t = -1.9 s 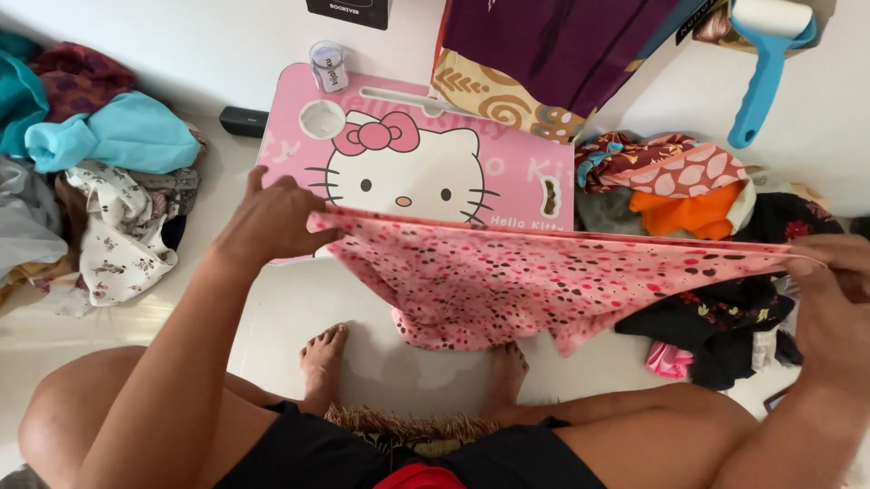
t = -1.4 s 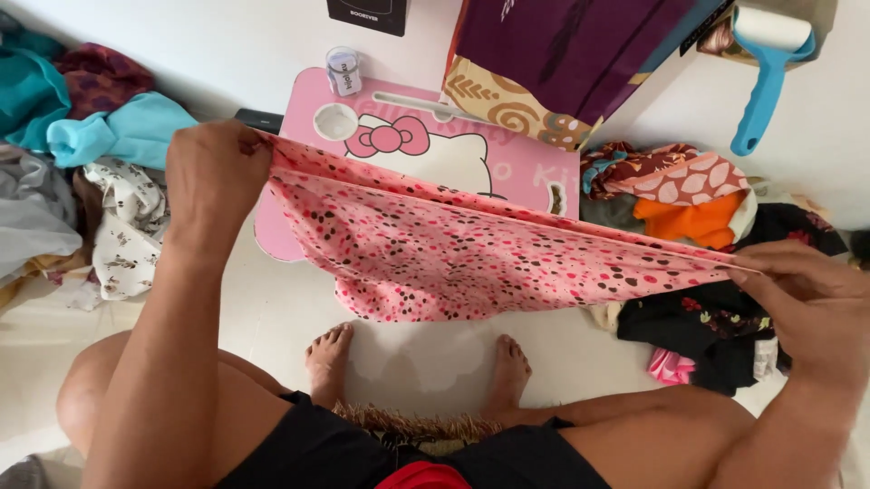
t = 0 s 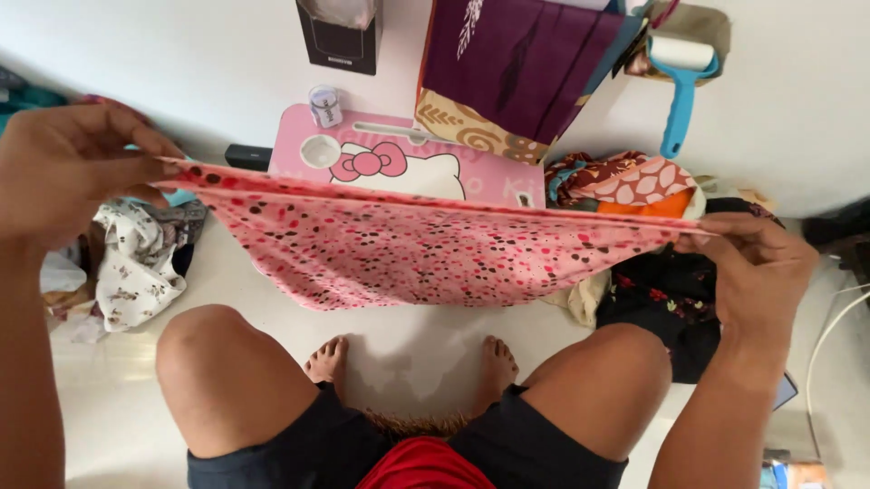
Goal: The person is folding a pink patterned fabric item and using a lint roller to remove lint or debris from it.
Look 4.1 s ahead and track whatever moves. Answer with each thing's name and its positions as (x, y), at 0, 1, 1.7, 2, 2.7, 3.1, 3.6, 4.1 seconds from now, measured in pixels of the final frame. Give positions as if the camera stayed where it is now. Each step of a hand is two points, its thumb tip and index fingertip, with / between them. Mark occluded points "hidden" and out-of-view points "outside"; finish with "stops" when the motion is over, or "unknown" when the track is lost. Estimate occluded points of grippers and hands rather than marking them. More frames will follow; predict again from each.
pink spotted fabric: (421, 244) (387, 250) (394, 234) (395, 224) (406, 225) (409, 234) (394, 271) (403, 329)
left hand: (164, 167)/(157, 154) (115, 167)/(131, 153) (131, 140)/(138, 130) (103, 108)/(107, 90) (102, 128)/(141, 114) (151, 148)/(148, 136) (137, 254)/(140, 243) (120, 224)/(116, 215)
right hand: (701, 236)/(712, 226) (710, 256)/(710, 243) (681, 223)/(692, 204) (695, 202)/(703, 198) (709, 209)/(712, 200) (724, 210)/(719, 199) (686, 306)/(678, 304) (726, 303)/(722, 298)

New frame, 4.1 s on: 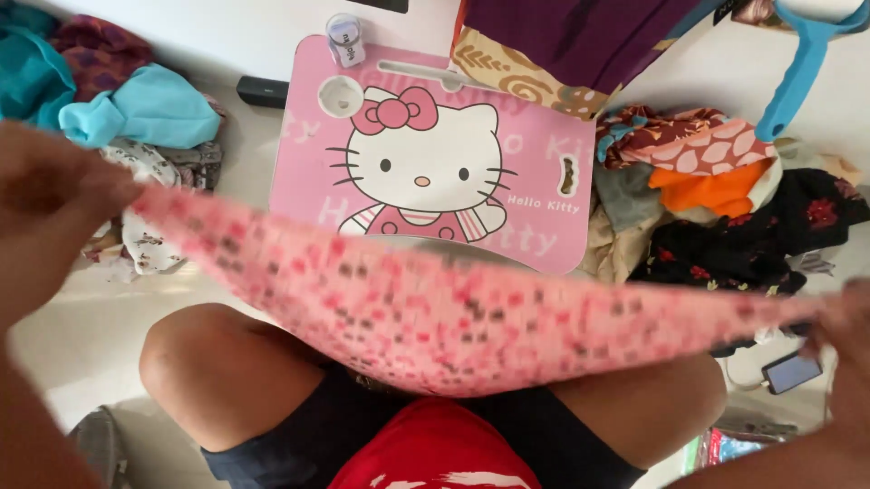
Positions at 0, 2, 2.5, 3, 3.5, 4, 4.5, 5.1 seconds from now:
pink spotted fabric: (442, 315) hidden (432, 209) (435, 145) (450, 184) (439, 177) (441, 170) (442, 182)

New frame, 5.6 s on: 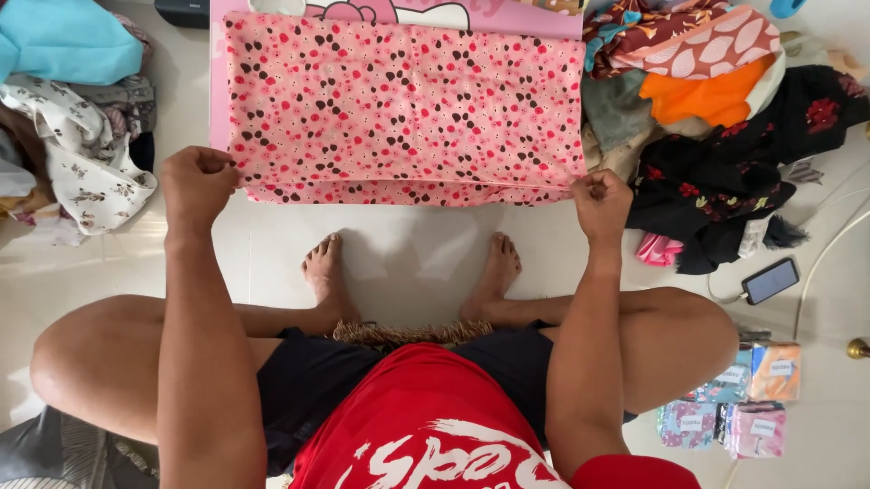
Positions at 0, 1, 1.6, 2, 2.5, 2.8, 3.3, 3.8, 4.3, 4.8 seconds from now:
left hand: (229, 173)/(229, 162) (311, 168)/(310, 146) (509, 210)/(515, 165) (509, 208)/(510, 165) (513, 225)/(531, 168) (521, 222)/(538, 176) (546, 188)/(561, 162) (537, 163)/(544, 144) (546, 164)/(550, 145) (545, 161)/(562, 141)
right hand: (575, 183)/(578, 182) (579, 176)/(580, 168) (574, 179)/(589, 173) (567, 197)/(580, 185) (557, 192)/(577, 178) (560, 195)/(576, 178) (577, 169)/(590, 149) (575, 158)/(589, 123) (574, 142)/(570, 132) (575, 147)/(574, 142)

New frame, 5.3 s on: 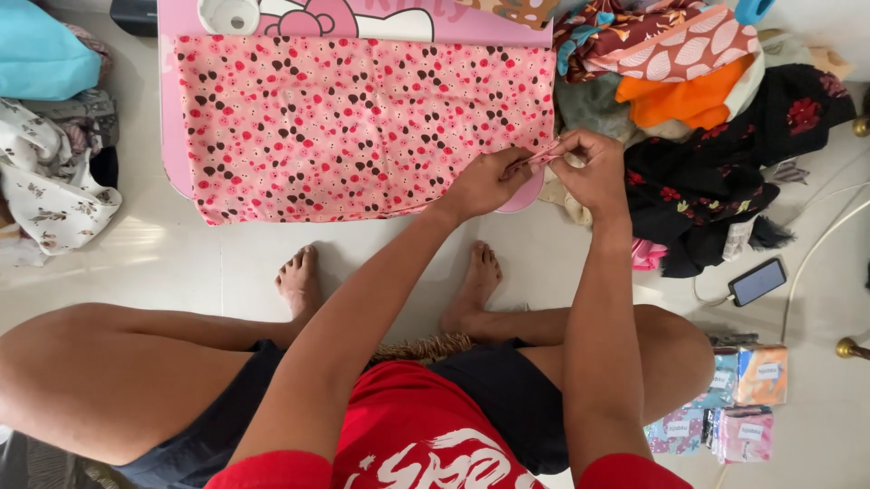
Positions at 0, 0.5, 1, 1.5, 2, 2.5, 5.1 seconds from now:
pink spotted fabric: (367, 129) (368, 129) (372, 129) (373, 128) (374, 118) (357, 102) (431, 116)
left hand: (528, 169)/(531, 160) (531, 166)/(534, 160) (533, 155)/(539, 145) (539, 161)/(546, 156) (515, 175)/(513, 141) (367, 158)/(372, 148) (13, 46)/outside
right hand: (556, 162)/(552, 153) (557, 165)/(554, 157) (556, 160)/(557, 157) (557, 156)/(561, 156) (561, 144)/(564, 127) (568, 104)/(583, 100) (847, 100)/(841, 54)

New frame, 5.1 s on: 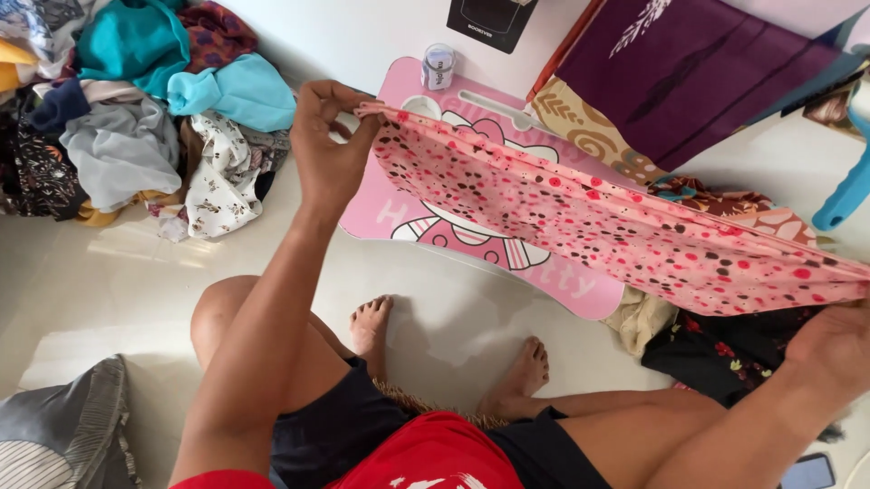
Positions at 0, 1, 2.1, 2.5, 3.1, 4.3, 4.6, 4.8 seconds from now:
pink spotted fabric: (591, 224) (593, 223) (499, 342) (484, 260) (489, 239) (490, 235) (490, 229) (495, 230)
left hand: (378, 120)/(350, 99) (384, 125)/(375, 108) (181, 246)/(173, 169) (358, 121)/(354, 97) (406, 120)/(397, 111) (515, 199)/(514, 166) (484, 178)/(478, 143) (450, 156)/(441, 125)
right hand: outside outside outside (698, 263)/(715, 247) (654, 217)/(660, 215) (528, 207)/(548, 178) (578, 214)/(610, 193) (578, 215)/(610, 193)

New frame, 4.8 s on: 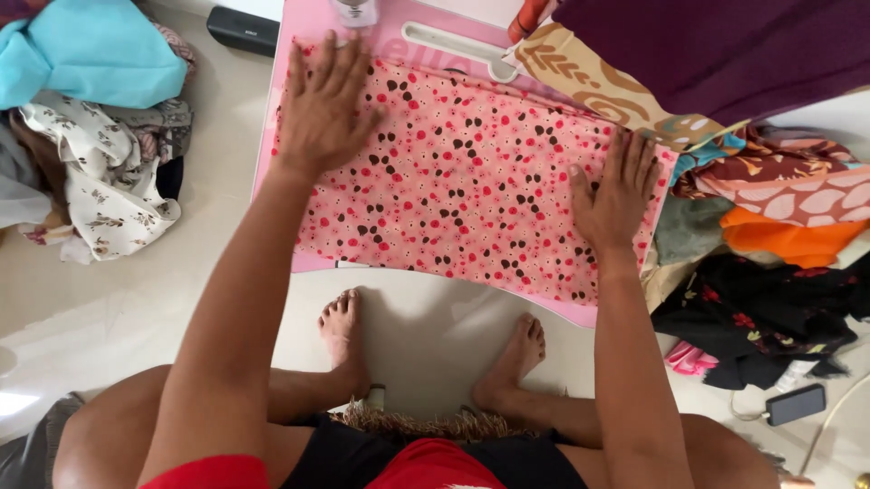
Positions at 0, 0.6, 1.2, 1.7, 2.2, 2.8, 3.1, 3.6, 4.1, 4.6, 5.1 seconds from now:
blue lint roller: outside outside outside outside outside (654, 245) (502, 179) (510, 104) (562, 133) (593, 171) (596, 184)
left hand: (386, 105)/(366, 45) (394, 170)/(371, 120) (395, 186)/(368, 131) (409, 174)/(386, 117) (408, 157)/(370, 102) (479, 294)/(492, 235) (475, 300)/(484, 240) (498, 306)/(487, 241) (497, 284)/(488, 242) (479, 270)/(486, 246) (476, 289)/(489, 245)
right hand: (574, 166)/(619, 130) (515, 207)/(549, 164) (557, 224)/(604, 190) (669, 205)/(673, 202) outside (628, 284)/(666, 252) (496, 209)/(510, 178) (507, 132)/(512, 100) (555, 156)/(567, 132) (589, 193)/(603, 170) (590, 206)/(605, 184)

